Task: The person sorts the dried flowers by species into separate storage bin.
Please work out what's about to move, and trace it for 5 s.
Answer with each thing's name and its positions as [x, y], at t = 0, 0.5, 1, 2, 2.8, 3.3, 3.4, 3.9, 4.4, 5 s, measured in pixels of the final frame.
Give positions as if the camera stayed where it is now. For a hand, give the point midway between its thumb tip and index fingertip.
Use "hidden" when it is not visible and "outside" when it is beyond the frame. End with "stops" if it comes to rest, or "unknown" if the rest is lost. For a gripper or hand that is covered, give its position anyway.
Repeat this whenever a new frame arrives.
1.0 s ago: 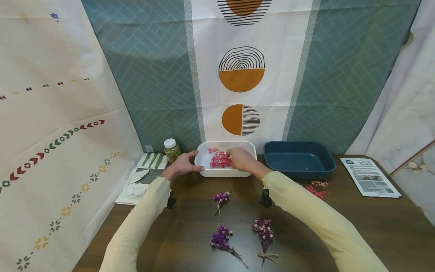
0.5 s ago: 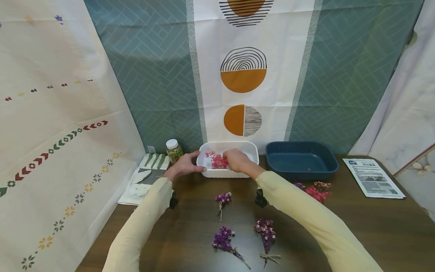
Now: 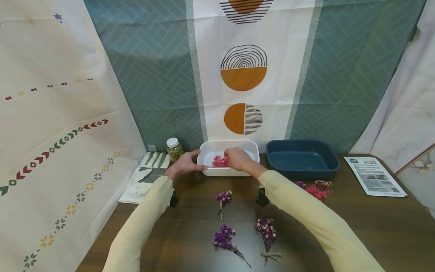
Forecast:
pink dried flower bunch with pale tips: [318, 191] [318, 191] [318, 191] [318, 191] [318, 194] [318, 190] [317, 189] [308, 177] [288, 165] [260, 152]
right hand: [225, 158] [242, 151] [281, 159] [326, 201] [325, 203] [326, 200] [325, 199] [315, 187] [294, 171] [266, 157]

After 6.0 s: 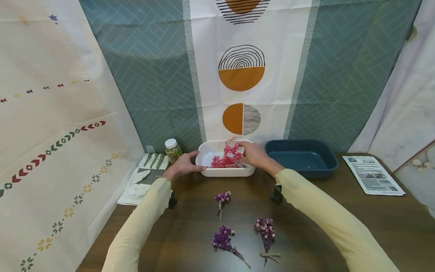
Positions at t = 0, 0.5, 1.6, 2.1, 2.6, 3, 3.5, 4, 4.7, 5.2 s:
pink dried flower bunch with pale tips: [233, 153] [229, 158] stops
small purple dried flower bunch: [223, 199] [223, 199] [223, 199] [223, 199] [223, 199] [223, 199] [223, 198] [223, 198] [222, 194] [229, 187]
left hand: [200, 160] [200, 159] [200, 159] [194, 166] [212, 197] [218, 198] [221, 201] [219, 201] [217, 199] [225, 192]
right hand: [238, 152] [235, 154] [295, 144] [327, 151] [329, 159] stops

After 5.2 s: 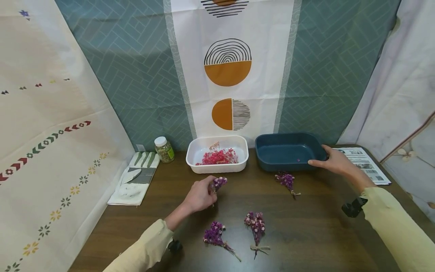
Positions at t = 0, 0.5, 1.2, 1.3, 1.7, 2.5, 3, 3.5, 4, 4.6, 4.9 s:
small purple dried flower bunch: [219, 184] [235, 171] [261, 152] [264, 151] [272, 141] [279, 154] stops
left hand: [215, 189] [231, 175] [256, 158] [259, 155] [266, 145] [264, 143] [246, 179] [226, 234] [226, 245] stops

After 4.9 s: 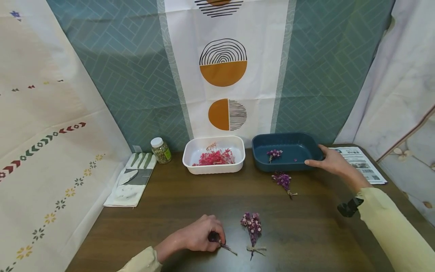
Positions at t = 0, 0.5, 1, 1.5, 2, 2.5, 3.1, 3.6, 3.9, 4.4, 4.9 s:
long-stemmed purple dried flower bunch: [215, 237] [212, 223] [226, 188] [245, 168] [267, 152] [274, 150] [271, 155] [266, 159] stops
left hand: [219, 246] [218, 230] [232, 195] [251, 173] [270, 156] [276, 152] [274, 153] [266, 157] [260, 166] [249, 184] [245, 211]

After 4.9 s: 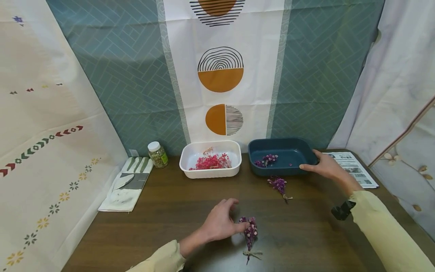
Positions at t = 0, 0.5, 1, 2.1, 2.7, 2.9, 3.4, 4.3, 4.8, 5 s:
purple and white flower bunch with twine bow: [249, 230] [249, 230] [249, 230] [247, 228] [245, 215] [246, 207] [249, 194] [267, 164] [273, 155] [275, 152]
left hand: [241, 214] [243, 227] [246, 231] [244, 229] [242, 215] [242, 208] [246, 194] [265, 163] [269, 153] [271, 150]

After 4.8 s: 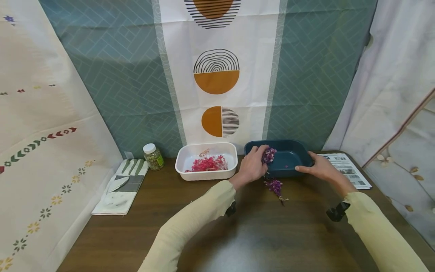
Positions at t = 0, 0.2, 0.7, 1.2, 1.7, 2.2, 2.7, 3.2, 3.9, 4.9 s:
purple and white flower bunch with twine bow: [268, 156] [270, 153] [277, 149] [287, 157] stops
left hand: [265, 155] [267, 152] [274, 148] [275, 150] [271, 174] [273, 187] [278, 187] [277, 189] stops

